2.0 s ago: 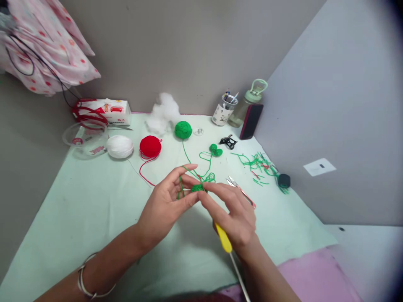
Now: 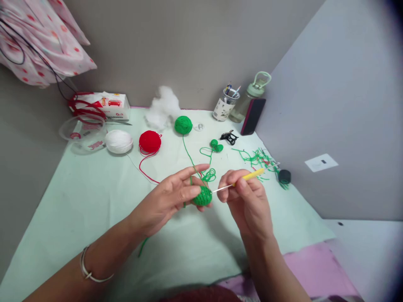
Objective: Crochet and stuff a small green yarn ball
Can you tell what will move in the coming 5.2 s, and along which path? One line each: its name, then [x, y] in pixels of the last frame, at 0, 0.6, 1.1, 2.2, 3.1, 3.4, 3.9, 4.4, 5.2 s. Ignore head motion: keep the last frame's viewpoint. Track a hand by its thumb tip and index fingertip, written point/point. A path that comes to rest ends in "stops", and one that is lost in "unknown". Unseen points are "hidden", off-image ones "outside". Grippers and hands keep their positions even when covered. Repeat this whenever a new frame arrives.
small green crocheted ball: [202, 196] [200, 192] [197, 190] [199, 190] [202, 196] [206, 197] [204, 199] [202, 197] [197, 196]
yellow-handled crochet hook: [250, 176] [250, 178] [255, 205] [248, 235] [260, 182] [254, 180] [252, 179] [252, 189] [251, 197]
left hand: [204, 186]/[210, 167] [208, 200]/[204, 161] [208, 196]/[203, 163] [208, 192]/[199, 164] [210, 200]/[206, 164] [206, 188]/[206, 165] [209, 194]/[213, 173] [212, 206]/[209, 170] [202, 200]/[211, 175]
right hand: [236, 179]/[228, 185] [233, 179]/[223, 185] [222, 196]/[210, 195] [215, 199]/[204, 199] [239, 184]/[231, 186] [236, 180]/[228, 182] [240, 181]/[233, 186] [228, 188]/[219, 189] [223, 197]/[212, 200]

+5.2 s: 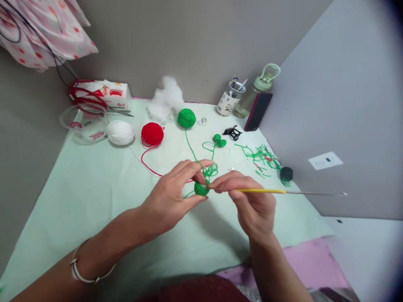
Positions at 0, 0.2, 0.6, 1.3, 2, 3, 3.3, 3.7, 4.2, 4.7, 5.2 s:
small green crocheted ball: [201, 189] [201, 189] [204, 185] [214, 196] [206, 196] [207, 207] [209, 203] [205, 195] [203, 196] [201, 194] [210, 190]
yellow-handled crochet hook: [259, 190] [258, 195] [236, 242] [264, 243] [271, 190] [271, 187] [263, 209] [263, 191] [270, 197] [265, 231] [234, 250]
left hand: [206, 193]/[217, 168] [201, 191]/[215, 181] [210, 188]/[211, 171] [222, 195]/[219, 168] [212, 205]/[217, 163] [206, 200]/[225, 180] [212, 211]/[223, 176] [215, 209]/[221, 174] [212, 207]/[220, 177] [209, 203]/[215, 174] [215, 187]/[215, 166]
right hand: [230, 189]/[219, 192] [225, 193]/[216, 194] [211, 197]/[203, 198] [228, 206]/[220, 201] [246, 191]/[239, 190] [251, 190]/[243, 191] [236, 205]/[227, 201] [239, 192]/[228, 191] [238, 199]/[225, 200] [223, 208]/[212, 208] [218, 203]/[209, 203]

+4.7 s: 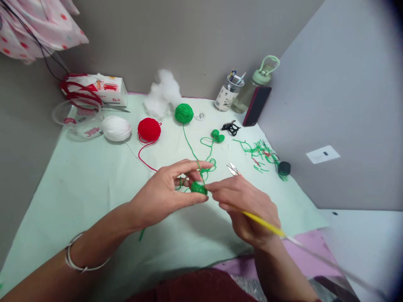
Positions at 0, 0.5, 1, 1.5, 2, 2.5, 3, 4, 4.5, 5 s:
small green crocheted ball: [198, 189] [207, 184] [200, 186] [204, 192] [207, 193] [207, 196] [210, 193] [201, 187] stops
yellow-handled crochet hook: [261, 222] [231, 242] [268, 212] [258, 181] [261, 182] [257, 175] [258, 190] [253, 175] [258, 185] [241, 240]
left hand: [207, 197]/[212, 168] [211, 181]/[212, 160] [210, 188]/[209, 161] [209, 194]/[214, 166] [207, 185]/[212, 164] [210, 191]/[219, 168] [220, 197]/[211, 158] [212, 194]/[208, 155] [211, 197]/[211, 160] [206, 189]/[206, 157]
right hand: [220, 201]/[209, 201] [216, 197]/[206, 196] [230, 196]/[224, 192] [239, 183]/[231, 185] [237, 183]/[230, 182] [242, 180]/[234, 184] [227, 185]/[219, 183] [232, 179]/[225, 181] [229, 190]/[219, 193] [215, 198]/[203, 201]

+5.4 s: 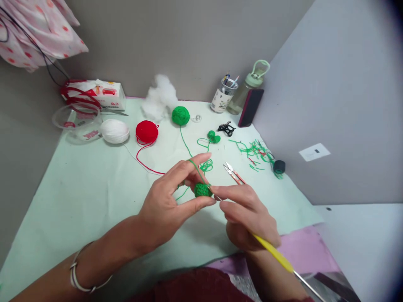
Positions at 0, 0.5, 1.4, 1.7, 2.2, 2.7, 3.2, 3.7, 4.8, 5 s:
small green crocheted ball: [203, 190] [210, 198] [220, 289] [213, 289] outside outside [214, 280] [200, 276] [198, 278] [203, 276]
yellow-handled crochet hook: [269, 247] [237, 273] outside outside outside [293, 293] outside [278, 301] outside outside
left hand: [212, 195]/[217, 167] [214, 199]/[207, 166] outside/[235, 235] [217, 295]/[242, 265] outside/[228, 256] outside/[236, 262] [231, 297]/[222, 237] [212, 283]/[208, 234] [206, 267]/[211, 239] [209, 281]/[207, 244]
right hand: [226, 209]/[214, 202] [216, 210]/[202, 220] [276, 300]/outside [274, 291]/[265, 294] outside [273, 285]/[262, 296] [246, 282]/[240, 292] [249, 291]/outside outside [219, 294]/outside

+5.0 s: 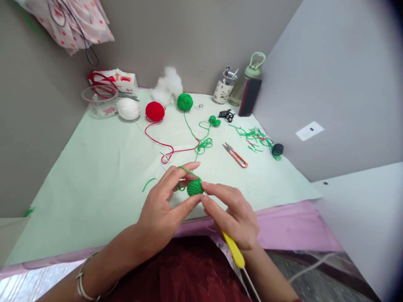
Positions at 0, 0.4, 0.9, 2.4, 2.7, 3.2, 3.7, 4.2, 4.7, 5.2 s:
small green crocheted ball: [195, 187] [201, 192] [203, 197] [203, 199] [199, 193] [195, 191] [196, 187] [197, 188] [199, 191] [193, 199]
yellow-handled crochet hook: [233, 247] [259, 230] hidden [246, 202] [247, 190] [250, 192] [221, 238] [239, 212] [257, 212] [256, 187]
left hand: [201, 192]/[200, 168] [204, 190]/[199, 161] [207, 195]/[207, 166] [206, 200]/[206, 170] [207, 201]/[200, 161] [203, 197]/[199, 162] [202, 188]/[195, 163] [206, 191]/[190, 157] [204, 191]/[200, 163] [196, 187]/[211, 175]
right hand: [209, 205]/[194, 204] [218, 204]/[213, 198] unknown

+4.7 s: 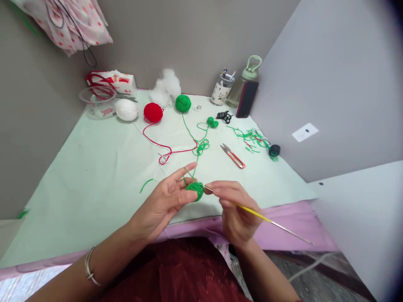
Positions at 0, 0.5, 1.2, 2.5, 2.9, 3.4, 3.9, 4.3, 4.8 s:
small green crocheted ball: [195, 191] [189, 200] [198, 196] [194, 192] [197, 190] [196, 195] [191, 190] [188, 194] [190, 200]
yellow-handled crochet hook: [252, 211] [251, 187] [244, 189] [221, 248] [230, 238] [244, 225] [252, 217] [250, 208] [245, 194]
left hand: [200, 191]/[197, 164] [193, 188]/[208, 175] [209, 206]/[202, 166] [201, 193]/[197, 164] [201, 190]/[198, 165] [200, 194]/[200, 168] [198, 194]/[192, 156] [194, 197]/[194, 163] [193, 197]/[199, 176]
right hand: [220, 198]/[213, 193] [231, 188]/[222, 190] [219, 189]/[212, 189] [203, 207]/[190, 206] [209, 208]/[199, 198] [214, 206]/[210, 199] [222, 205]/[218, 202] [221, 203]/[215, 200] [223, 196]/[217, 195]

